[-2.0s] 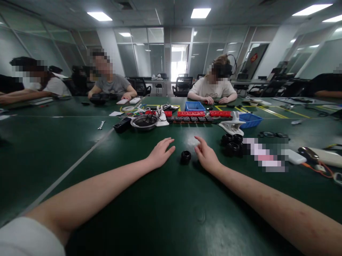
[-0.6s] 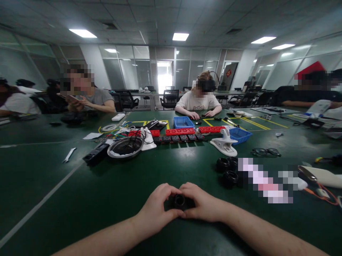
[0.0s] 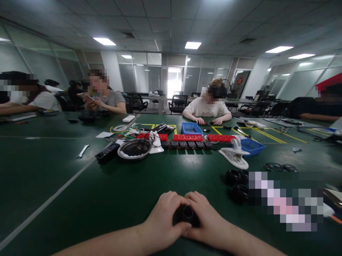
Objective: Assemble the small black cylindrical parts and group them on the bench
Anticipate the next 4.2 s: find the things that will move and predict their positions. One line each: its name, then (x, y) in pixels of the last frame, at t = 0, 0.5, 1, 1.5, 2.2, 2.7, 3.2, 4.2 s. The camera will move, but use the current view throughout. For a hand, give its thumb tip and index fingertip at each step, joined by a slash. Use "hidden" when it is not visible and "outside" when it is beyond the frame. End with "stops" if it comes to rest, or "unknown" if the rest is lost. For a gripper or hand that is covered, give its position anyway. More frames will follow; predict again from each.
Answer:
black cylindrical threaded ring: (187, 212) (187, 212) (186, 213) (184, 210) (187, 220) (187, 217) (184, 214) (186, 212)
black cylindrical socket part: (186, 215) (186, 216) (185, 216) (183, 213) (186, 223) (186, 221) (183, 217) (185, 216)
left hand: (187, 225)/(190, 206) (191, 230)/(186, 209) (192, 238)/(191, 196) (186, 224)/(187, 205) (188, 237)/(190, 217) (186, 233)/(194, 210) (186, 228)/(185, 213) (185, 226)/(189, 210)
right hand: (182, 234)/(180, 208) (180, 229)/(186, 214) (190, 238)/(177, 207) (182, 223)/(187, 213) (185, 242)/(192, 223) (192, 241)/(182, 216) (182, 232)/(190, 218) (182, 238)/(184, 211)

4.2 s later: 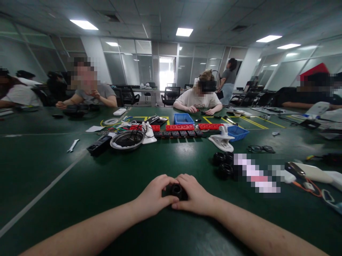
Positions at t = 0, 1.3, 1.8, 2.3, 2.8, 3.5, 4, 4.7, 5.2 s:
black cylindrical threaded ring: (176, 189) (176, 193) (175, 193) (177, 194) stops
black cylindrical socket part: (175, 192) (175, 196) (174, 196) (176, 197) stops
left hand: (175, 199)/(179, 186) (178, 207)/(178, 191) (175, 207)/(180, 190) (177, 208)/(177, 191) (178, 212)/(179, 193) (179, 213)/(180, 193) (177, 211)/(179, 191) (177, 207)/(178, 190) (179, 210)/(178, 192)
right hand: (173, 209)/(175, 189) (172, 209)/(178, 196) (179, 210)/(175, 197) (170, 213)/(178, 197) (178, 213)/(181, 201) (177, 213)/(181, 199) (180, 212)/(174, 199) (174, 212)/(174, 192) (176, 210)/(183, 199)

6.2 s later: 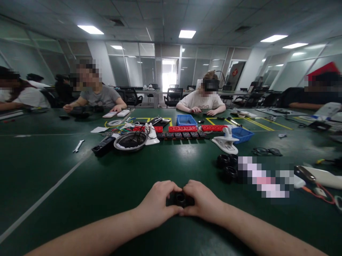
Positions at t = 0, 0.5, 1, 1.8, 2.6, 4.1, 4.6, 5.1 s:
left hand: (182, 211)/(181, 197) (180, 209)/(182, 195) (178, 202)/(180, 190) stops
right hand: (179, 216)/(186, 203) (185, 213)/(182, 199) (175, 209)/(183, 192) (180, 214)/(185, 197) (181, 213)/(184, 199) (180, 213)/(185, 197) (183, 212)/(178, 194) (174, 210)/(183, 195)

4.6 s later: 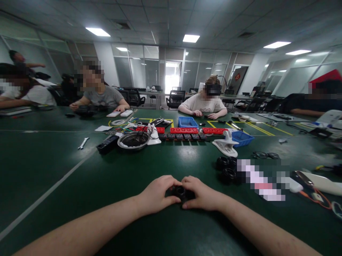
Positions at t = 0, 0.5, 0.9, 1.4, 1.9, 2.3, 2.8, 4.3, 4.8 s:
left hand: (178, 201)/(182, 189) (179, 202)/(178, 190) (179, 204)/(181, 189) (178, 204)/(184, 188) (180, 203)/(182, 187) (182, 207)/(185, 189) (181, 205)/(185, 185) stops
right hand: (182, 210)/(178, 193) (174, 208)/(182, 194) (182, 209)/(179, 194) (184, 208)/(180, 196) (175, 205)/(182, 191) (183, 206)/(182, 196) (178, 207)/(178, 190) (178, 210)/(183, 195) (184, 209)/(182, 196)

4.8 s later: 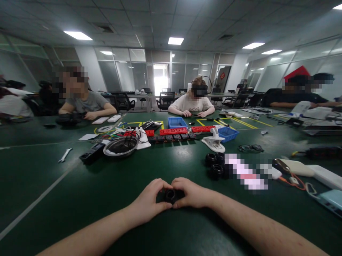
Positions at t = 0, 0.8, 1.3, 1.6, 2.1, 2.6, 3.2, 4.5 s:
black cylindrical threaded ring: (170, 195) (171, 192) (181, 178) (180, 179) (180, 179) (180, 179) (182, 185) (233, 182)
black cylindrical socket part: (169, 198) (164, 195) (168, 196) (168, 197) (196, 204) (231, 185) (233, 188) (233, 188)
left hand: (170, 205)/(172, 193) (167, 202)/(167, 194) (170, 204)/(170, 193) (166, 207)/(168, 194) (169, 219)/(173, 192) (170, 217)/(172, 191) (170, 216)/(167, 183) unknown
right hand: (174, 211)/(172, 198) (164, 202)/(167, 190) (178, 184)/(179, 175) (183, 185)/(185, 173) (193, 211)/(193, 199) (232, 185)/(239, 180) (177, 190)/(180, 184) (231, 187)/(232, 175)

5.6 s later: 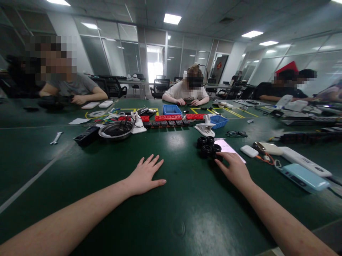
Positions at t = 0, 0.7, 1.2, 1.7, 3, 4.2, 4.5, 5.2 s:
black cylindrical threaded ring: (219, 156) (218, 149) (218, 149) hidden hidden hidden hidden hidden
black cylindrical connector: (201, 143) (201, 143) (202, 140) (164, 152) (151, 179) (151, 179) (149, 175) (149, 177)
right hand: (217, 160)/(216, 154) (241, 156)/(230, 153) (242, 156)/(237, 154) (229, 161)/(224, 160) (143, 191)/(154, 178) (152, 192)/(156, 179) (145, 193)/(153, 173) (144, 193)/(156, 179)

